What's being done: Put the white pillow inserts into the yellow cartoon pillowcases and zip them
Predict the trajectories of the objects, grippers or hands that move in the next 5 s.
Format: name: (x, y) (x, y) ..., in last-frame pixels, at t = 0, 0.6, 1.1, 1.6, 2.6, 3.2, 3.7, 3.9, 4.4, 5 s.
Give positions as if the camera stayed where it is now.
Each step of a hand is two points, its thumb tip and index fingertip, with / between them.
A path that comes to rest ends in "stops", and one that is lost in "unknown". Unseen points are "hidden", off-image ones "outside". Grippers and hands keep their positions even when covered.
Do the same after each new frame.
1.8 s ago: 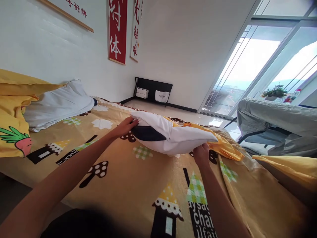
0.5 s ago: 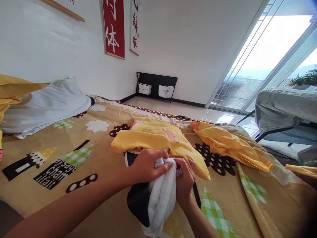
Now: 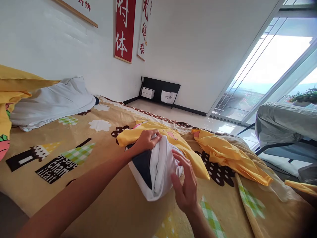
white pillow insert with dark patch: (156, 169) (157, 169) (156, 170) (154, 172) (152, 175) (157, 168) (163, 173) (163, 173) (160, 168) (165, 163)
yellow cartoon rabbit pillowcase: (166, 138) (166, 138) (166, 141) (164, 143) (161, 143) (163, 141) (167, 141) (170, 143) (169, 140) (164, 135)
left hand: (161, 136)/(160, 140) (163, 136)/(162, 140) (145, 143)/(147, 147) (149, 146)/(152, 142) (152, 153)/(149, 153) (145, 136)/(145, 134) (156, 147)/(158, 145) (153, 150)/(154, 149) (137, 142)/(141, 142) (138, 141)/(143, 138)
right hand: (173, 173)/(173, 156) (156, 183)/(153, 165) (154, 188)/(153, 174) (150, 191)/(148, 178) (148, 192)/(143, 178) (155, 178)/(156, 163) (159, 168)/(162, 155) (161, 166)/(164, 152) (163, 166)/(164, 153) (185, 158)/(181, 153)

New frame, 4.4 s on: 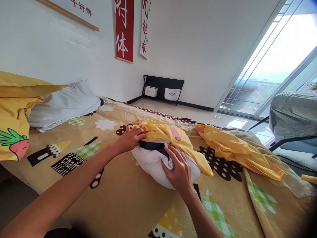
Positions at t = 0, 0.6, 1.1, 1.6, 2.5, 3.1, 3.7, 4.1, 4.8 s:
white pillow insert with dark patch: (161, 163) (165, 158) (168, 156) (172, 157) (169, 156) (169, 155) (168, 154) (166, 157) (171, 161)
yellow cartoon rabbit pillowcase: (169, 136) (165, 131) (167, 126) (172, 126) (164, 128) (164, 127) (164, 125) (167, 127) (172, 132)
left hand: (139, 139)/(143, 139) (140, 137)/(145, 134) (146, 137)/(151, 132) (154, 127)/(157, 127) (142, 133)/(141, 131) unknown
right hand: (164, 160)/(165, 148) (185, 153)/(182, 148) (188, 151)/(186, 147) (179, 157)/(170, 144) (184, 151)/(184, 144) (164, 165)/(175, 143) (177, 156)/(179, 141) (170, 165)/(167, 149) (168, 166)/(164, 151)

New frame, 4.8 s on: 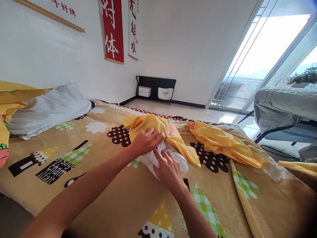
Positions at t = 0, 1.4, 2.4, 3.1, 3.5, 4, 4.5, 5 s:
white pillow insert with dark patch: (159, 159) (149, 165) (142, 163) (151, 164) (166, 151) (161, 148) (157, 146) (152, 143)
yellow cartoon rabbit pillowcase: (158, 130) (145, 135) (154, 118) (179, 128) (190, 128) (179, 144) (184, 144) (164, 123)
left hand: (159, 138)/(161, 136) (155, 132)/(158, 130) (158, 120)/(156, 111) (158, 139)/(159, 138) (144, 130)/(148, 133) (191, 220)/(185, 208) (181, 168)/(179, 166) (134, 123)/(135, 124)
right hand: (157, 164)/(153, 150) (169, 160)/(164, 160) (148, 175)/(149, 165) (149, 165)/(152, 150) (171, 149)/(180, 138) unknown

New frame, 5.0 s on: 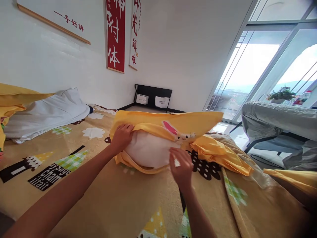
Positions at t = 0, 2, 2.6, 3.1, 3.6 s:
white pillow insert with dark patch: (150, 149) (152, 139) (138, 162) (146, 155) (139, 156)
yellow cartoon rabbit pillowcase: (161, 131) (157, 177) (138, 201) (145, 195) (136, 196)
left hand: (133, 129)/(134, 130) (110, 110)/(112, 104) (98, 148)/(107, 136) unknown
right hand: (172, 156)/(168, 152) (219, 144)/(217, 142) (205, 182)/(200, 170) (206, 201)/(201, 197) (224, 209)/(230, 220)

